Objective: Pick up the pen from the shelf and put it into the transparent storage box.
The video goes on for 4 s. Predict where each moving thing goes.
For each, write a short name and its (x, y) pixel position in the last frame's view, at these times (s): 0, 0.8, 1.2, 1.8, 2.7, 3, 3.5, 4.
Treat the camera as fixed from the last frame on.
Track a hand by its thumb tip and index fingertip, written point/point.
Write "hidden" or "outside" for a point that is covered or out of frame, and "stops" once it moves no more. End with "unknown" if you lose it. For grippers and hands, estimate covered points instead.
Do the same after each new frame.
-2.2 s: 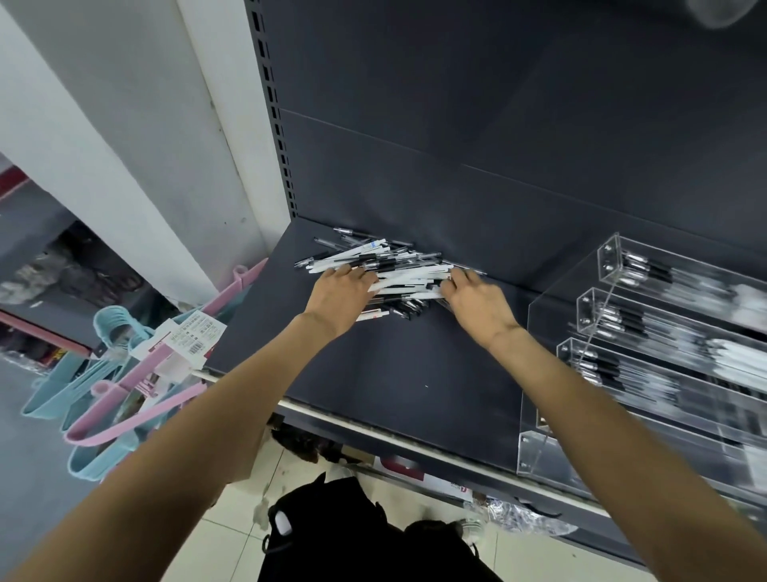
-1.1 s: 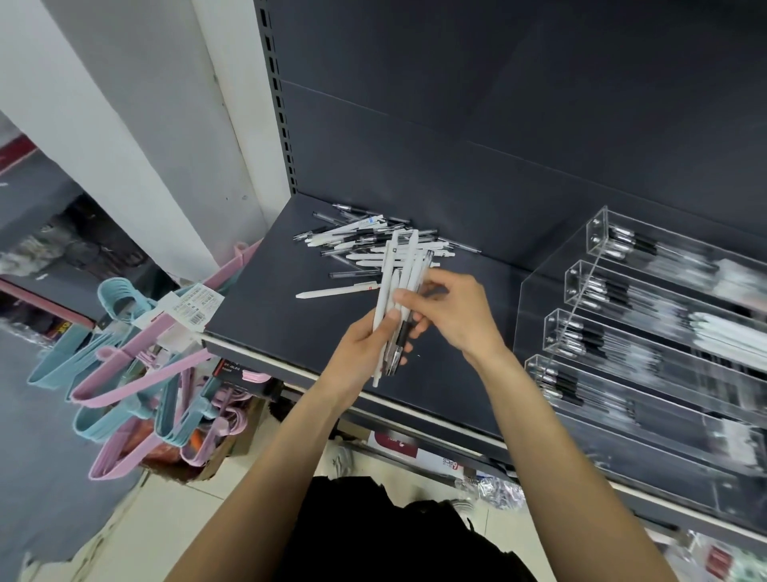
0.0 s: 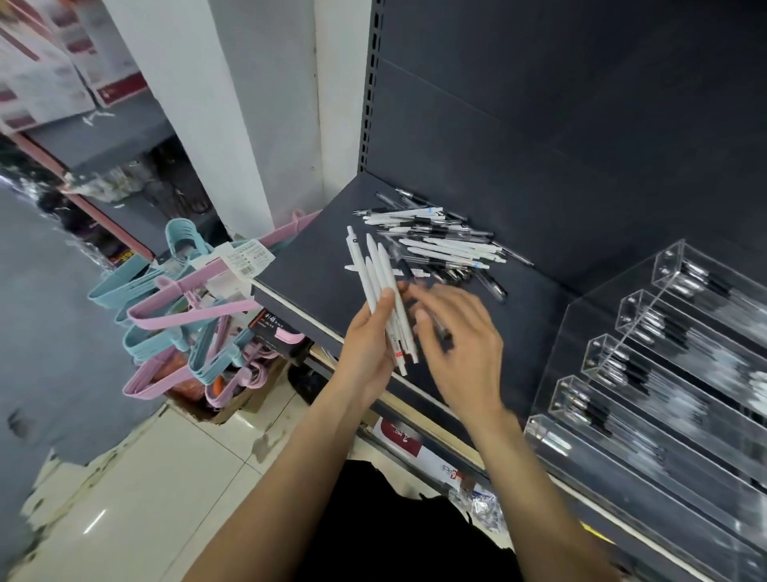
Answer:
bunch of white pens: (383, 300) (392, 325) (377, 299) (400, 295) outside (648, 478) (598, 461) (689, 464)
clear pen with black grip: (424, 329) (407, 333) (396, 313) (419, 296) outside outside (619, 429) hidden
left hand: (388, 289)/(413, 285) (399, 326)/(412, 326) (390, 299)/(403, 293) (418, 297)/(429, 299) outside (663, 469)/(666, 457) (612, 450)/(602, 427) (710, 449)/(712, 425)
right hand: (425, 306)/(416, 283) (380, 240)/(378, 248) (424, 312)/(431, 301) (426, 343)/(419, 338) outside outside (629, 439)/(612, 415) (733, 499)/(727, 472)

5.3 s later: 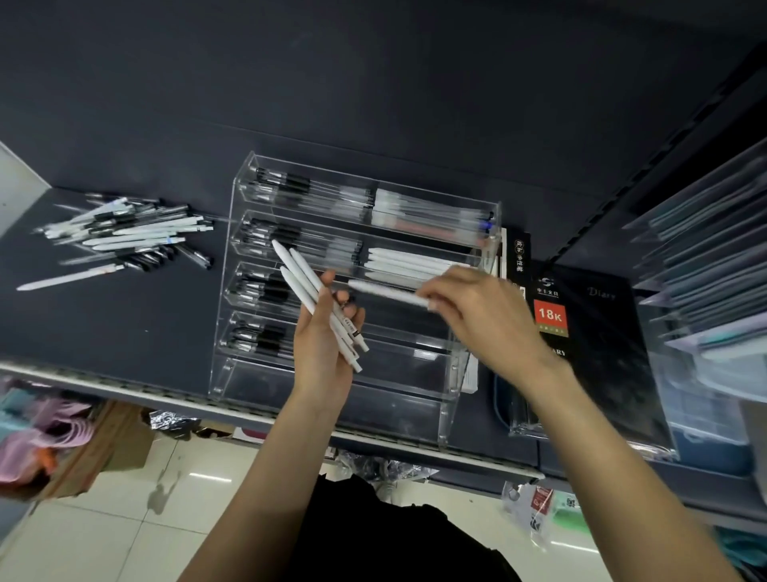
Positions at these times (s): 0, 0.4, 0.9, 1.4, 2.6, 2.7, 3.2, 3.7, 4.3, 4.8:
bunch of white pens: (320, 305) (323, 312) (350, 306) (284, 328) (264, 346) (249, 353) (285, 354) (304, 348) (311, 349) (422, 284)
white pen: (393, 293) (405, 332) (400, 333) (395, 333) (395, 333) (395, 333) (395, 333) (395, 333) (395, 333) hidden
white pen: hidden hidden (360, 297) (391, 309) (395, 323) (395, 323) (395, 323) (395, 323) (395, 323) hidden
white pen: hidden hidden hidden (284, 333) (406, 294) (386, 297) (397, 317) (394, 312) (400, 318) hidden
left hand: (328, 285)/(340, 267) (334, 292)/(343, 277) (361, 290)/(380, 265) (294, 309)/(307, 302) (267, 315)/(286, 313) (250, 320)/(269, 319) (291, 324)/(306, 323) (312, 320)/(327, 317) (315, 319)/(334, 318) (405, 316)/(399, 292)
right hand: (432, 299)/(419, 290) (448, 318)/(414, 317) (392, 311)/(384, 292) (418, 316)/(400, 304) (412, 302)/(416, 294) (416, 313)/(415, 304) (425, 328)/(410, 314) (421, 325)/(434, 328) (453, 316)/(410, 310) (449, 309)/(448, 300)

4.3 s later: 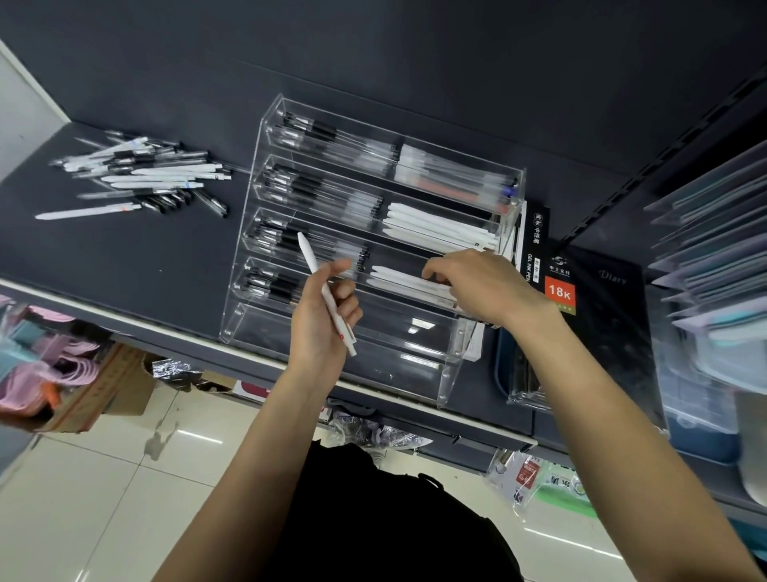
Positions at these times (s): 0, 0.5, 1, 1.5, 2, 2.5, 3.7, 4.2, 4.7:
bunch of white pens: (326, 294) (442, 240) (410, 257) (410, 274) hidden hidden hidden hidden hidden
white pen with orange mark: (88, 211) (88, 211) (88, 211) (88, 211) (88, 211) (99, 212) (138, 220) (117, 210) (87, 196)
bunch of clear black-grip pens: hidden hidden hidden hidden hidden (145, 197) (149, 211) (143, 227) (90, 203)
left hand: (332, 266)/(352, 266) (421, 271)/(417, 249) (417, 293)/(413, 281) (376, 289)/(389, 274) (31, 233)/(40, 224) (75, 220)/(87, 201) (123, 207)/(131, 190) (125, 230)/(137, 209) (93, 218)/(104, 234)
right hand: (466, 280)/(424, 272) (466, 268)/(465, 258) (456, 286)/(441, 271) (462, 287)/(440, 274) (165, 270)/(147, 261) (151, 204)/(151, 183) (151, 227)/(167, 205) (148, 230)/(162, 216) (100, 196)/(100, 157)

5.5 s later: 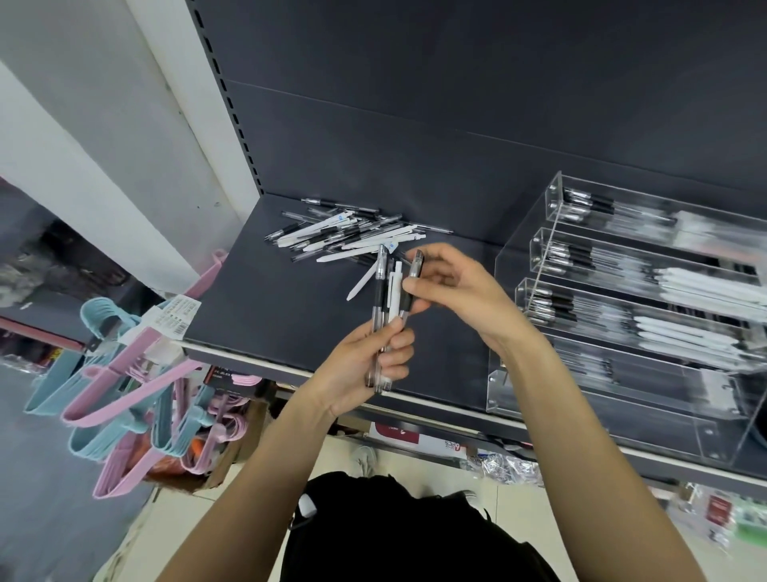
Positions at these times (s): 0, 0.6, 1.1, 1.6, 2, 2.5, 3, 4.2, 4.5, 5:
white pen with orange mark: (394, 306) (393, 216) (361, 294) (540, 330) (733, 330) (681, 330) (697, 344) stops
bunch of clear black-grip pens: (383, 318) (328, 336) (345, 318) (539, 341) (637, 399) (641, 406) (616, 407) (567, 404) (519, 415) (513, 429)
left hand: (403, 320)/(432, 309) (349, 333)/(368, 310) (364, 300)/(374, 276) (560, 347)/(579, 343) (652, 400)/(667, 388) (650, 401)/(667, 389) (627, 395)/(637, 366) (576, 399)/(589, 374) (519, 410)/(536, 390) (506, 421)/(516, 397)
right hand: (403, 287)/(404, 267) (421, 203)/(431, 191) (390, 328)/(396, 328) (573, 389)/(585, 385) outside (758, 341)/(759, 358) (645, 429)/(637, 410) (595, 422)/(587, 411) (613, 368)/(610, 361) (597, 371)/(581, 353)

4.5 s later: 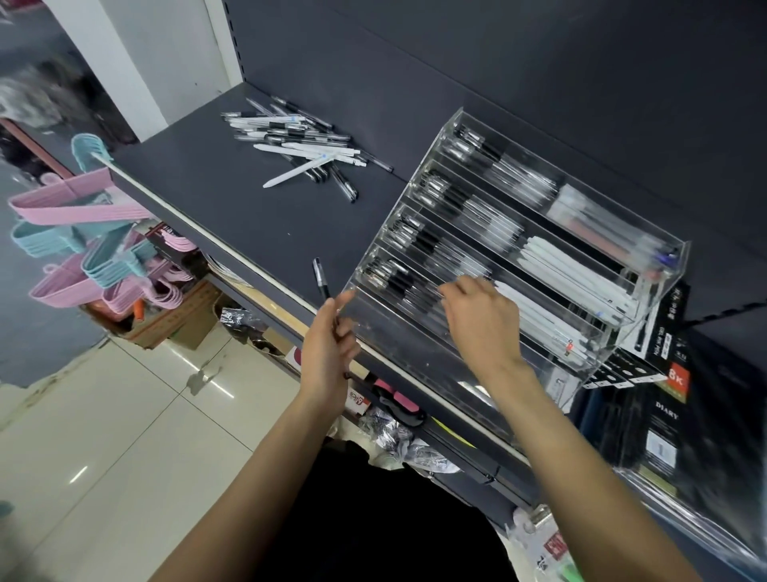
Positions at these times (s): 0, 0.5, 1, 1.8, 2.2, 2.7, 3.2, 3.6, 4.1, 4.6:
bunch of clear black-grip pens: (330, 306) (320, 317) (386, 330) (375, 340) hidden hidden hidden hidden hidden hidden
bunch of clear black-grip pens: hidden hidden hidden hidden (307, 157) (320, 178) (333, 177) (296, 155) (240, 149) (258, 174)
white pen with blue mark: hidden hidden hidden hidden hidden (313, 150) (327, 140) (282, 131) (232, 131) (255, 151)
white pen: hidden hidden hidden hidden hidden hidden (325, 144) (283, 136) (236, 136) (259, 158)
left hand: (330, 301)/(357, 294) (317, 307)/(336, 292) (342, 312)/(323, 290) (301, 299)/(303, 278) (238, 166)/(233, 149) (289, 169)/(295, 150) (300, 148)/(302, 153) (280, 145)/(300, 140) (243, 149)/(255, 137) (260, 178)/(276, 171)
right hand: (453, 317)/(449, 307) (441, 317)/(430, 293) (408, 348)/(400, 331) (387, 347)/(382, 322) (293, 188)/(290, 172) (311, 186)/(329, 173) (332, 190)/(347, 181) (289, 166)/(301, 159) (232, 165)/(239, 156) (256, 190)/(254, 187)

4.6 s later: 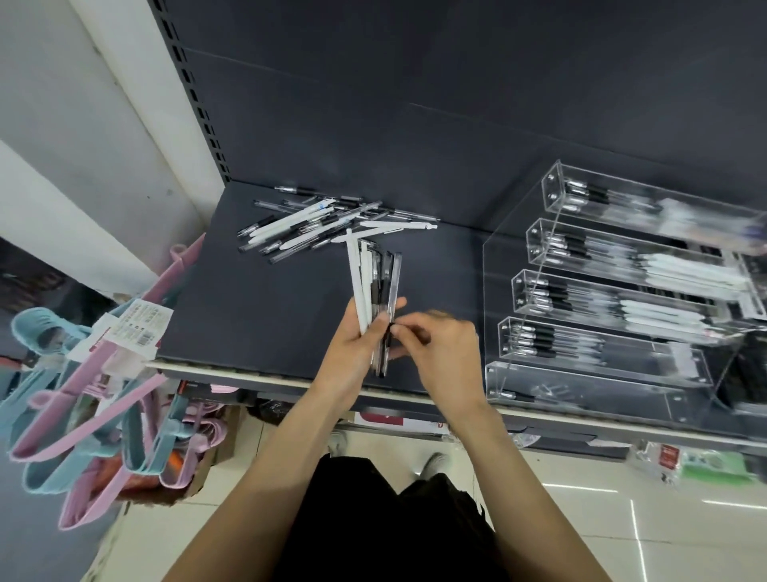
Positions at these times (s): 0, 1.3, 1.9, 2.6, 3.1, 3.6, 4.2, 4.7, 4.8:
bunch of clear black-grip pens: (385, 310) (492, 348) (493, 345) (506, 379) (451, 349) (506, 354) (631, 412) (610, 380) (613, 371)
white pen with blue mark: (358, 282) (459, 329) (466, 321) (485, 346) (523, 265) (558, 336) (692, 389) (661, 311) (661, 311)
white pen: (367, 288) (469, 333) (473, 327) (496, 351) (504, 280) (547, 340) (636, 403) (617, 374) (621, 365)
left hand: (385, 311)/(390, 293) (499, 351)/(493, 320) (491, 350)/(501, 341) (500, 383)/(511, 379) (458, 355)/(466, 337) (525, 349)/(503, 328) (635, 409)/(647, 403) (617, 379)/(626, 365) (622, 371)/(630, 357)
right hand: (392, 327)/(389, 325) (544, 357)/(556, 349) (535, 328)/(525, 323) (503, 331)/(481, 309) (549, 280)/(573, 267) (571, 360)/(583, 358) (714, 420)/(721, 409) (715, 315)/(692, 310) (727, 315)/(695, 315)

